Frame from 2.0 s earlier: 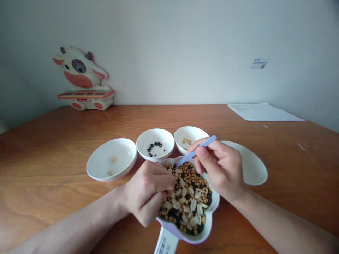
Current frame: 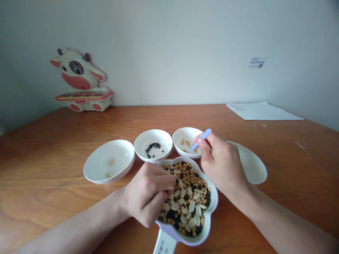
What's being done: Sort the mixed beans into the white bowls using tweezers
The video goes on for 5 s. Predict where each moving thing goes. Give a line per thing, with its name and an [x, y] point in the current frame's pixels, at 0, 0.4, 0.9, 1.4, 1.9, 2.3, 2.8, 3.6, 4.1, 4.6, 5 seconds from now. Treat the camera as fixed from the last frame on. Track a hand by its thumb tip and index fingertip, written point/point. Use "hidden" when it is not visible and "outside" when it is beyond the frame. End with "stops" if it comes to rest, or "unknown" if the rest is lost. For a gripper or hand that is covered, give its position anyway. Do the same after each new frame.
light purple tweezers: [200, 140] [202, 142] [180, 169] [182, 173] [182, 173] [184, 170] [180, 171] [183, 167] [185, 165] [180, 170] [180, 173]
left hand: [169, 191]/[162, 204] [168, 191]/[162, 204] [166, 190]/[159, 203] [165, 183]/[159, 199] [165, 185]/[160, 201] [165, 186]/[159, 199] [166, 187]/[159, 199] [166, 189]/[159, 202] stops
right hand: [201, 139]/[195, 143] [202, 144]/[195, 145] [180, 172]/[175, 176] [184, 177]/[181, 179] [183, 176]/[181, 178] [184, 172]/[181, 176] [181, 176]/[182, 178] [184, 170]/[181, 173] [185, 167]/[182, 168] [182, 175]/[181, 177] [181, 176]/[179, 180]

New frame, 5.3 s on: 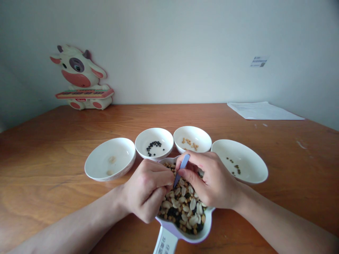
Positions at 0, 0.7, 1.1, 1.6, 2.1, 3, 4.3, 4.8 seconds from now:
light purple tweezers: [182, 169] [191, 144] [184, 145] [190, 147] [181, 167] [189, 159] [204, 142] [203, 139]
right hand: [182, 171]/[180, 175] [190, 145]/[187, 144] [183, 146]/[179, 146] [189, 149]/[188, 148] [174, 172]/[182, 178] [186, 156]/[201, 172] [199, 141]/[202, 154] [199, 137]/[210, 155]

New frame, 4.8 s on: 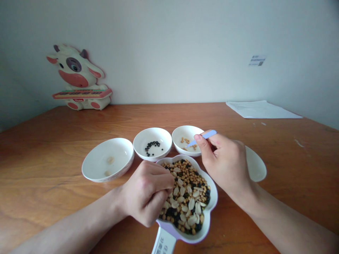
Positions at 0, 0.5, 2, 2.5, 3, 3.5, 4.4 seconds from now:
light purple tweezers: [201, 138] [201, 139] [183, 169] stops
right hand: [197, 137]/[208, 154] [195, 137]/[207, 154] [178, 172]/[184, 181] [176, 173]/[184, 183] [176, 169]/[180, 178] [177, 171]/[184, 182] [176, 172]/[185, 182]

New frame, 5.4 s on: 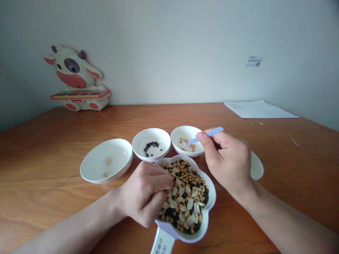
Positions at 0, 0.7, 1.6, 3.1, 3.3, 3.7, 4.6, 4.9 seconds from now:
light purple tweezers: [204, 135] [202, 137] [181, 164] [198, 142] [204, 136] [183, 163] [179, 164] [182, 162]
right hand: [200, 134]/[202, 145] [196, 135]/[204, 151] [176, 165]/[175, 173] [192, 141]/[195, 153] [199, 135]/[200, 144] [176, 165]/[176, 172] [174, 165]/[174, 172] [176, 163]/[175, 171]

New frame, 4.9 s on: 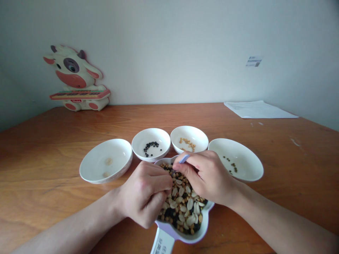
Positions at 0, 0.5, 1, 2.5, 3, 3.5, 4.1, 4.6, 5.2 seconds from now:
light purple tweezers: [182, 162] [203, 137] [201, 137] [185, 154] [182, 156] [182, 156] [184, 155] [183, 155] [180, 158]
right hand: [175, 163]/[175, 171] [199, 135]/[202, 148] [196, 136]/[208, 154] [180, 155]/[183, 165] [177, 156]/[184, 168] [176, 157]/[184, 168] [178, 157]/[183, 167] [178, 157]/[183, 167] [176, 159]/[179, 167]

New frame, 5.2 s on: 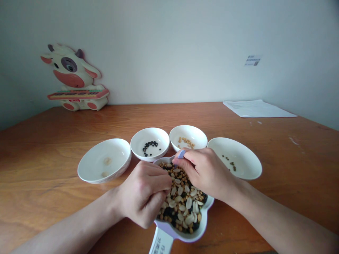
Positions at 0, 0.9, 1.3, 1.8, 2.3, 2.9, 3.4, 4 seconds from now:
light purple tweezers: [179, 157] [179, 157] [181, 156] [180, 155] [182, 155] [181, 156] [184, 153] [183, 153]
right hand: [175, 158]/[178, 167] [174, 158]/[182, 169] [175, 157]/[183, 168] [175, 157]/[183, 167] [176, 155]/[181, 165] [175, 157]/[179, 166] [179, 153]/[189, 167] [178, 154]/[184, 165]

